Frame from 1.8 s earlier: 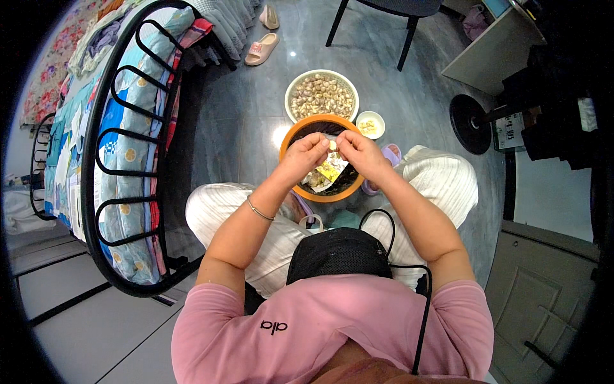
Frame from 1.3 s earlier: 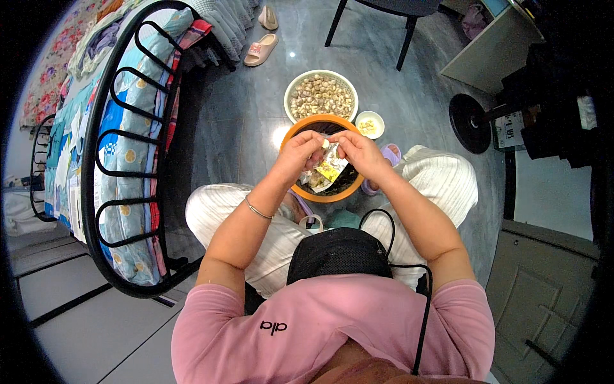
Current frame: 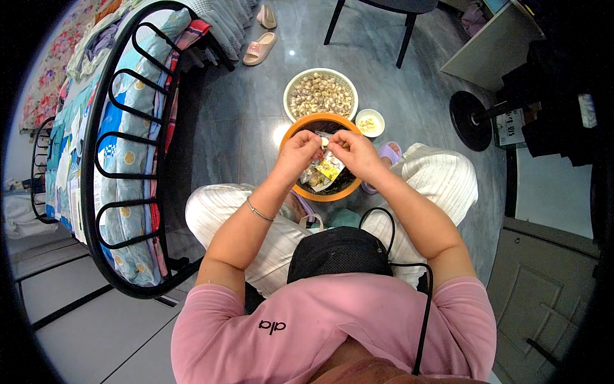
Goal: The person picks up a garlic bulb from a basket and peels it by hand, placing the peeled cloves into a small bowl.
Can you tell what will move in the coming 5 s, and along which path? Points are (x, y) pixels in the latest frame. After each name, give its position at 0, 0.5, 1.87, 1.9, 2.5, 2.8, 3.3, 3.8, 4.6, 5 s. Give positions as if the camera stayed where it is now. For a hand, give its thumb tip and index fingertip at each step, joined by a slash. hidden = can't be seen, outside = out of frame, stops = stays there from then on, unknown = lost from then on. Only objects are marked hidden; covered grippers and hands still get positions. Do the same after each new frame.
garlic clove: (325, 141) (327, 143) (329, 143) (329, 143) (329, 143) (327, 144) (326, 144) (326, 144) (325, 142) (337, 135)
left hand: (320, 135)/(322, 142) (322, 136)/(323, 143) (323, 135)/(324, 147) (324, 136)/(324, 147) (325, 137)/(325, 144) (321, 141)/(321, 142) (320, 139)/(320, 141) (320, 137)/(320, 140) (316, 134)/(317, 138) (309, 130)/(310, 136)
right hand: (329, 145)/(332, 143) (335, 143)/(338, 145) (333, 138)/(334, 142) (332, 138)/(334, 142) (334, 137)/(334, 143) (332, 138)/(334, 143) (332, 137)/(331, 144) (333, 134)/(331, 143) (336, 132)/(325, 138) (343, 126)/(330, 130)

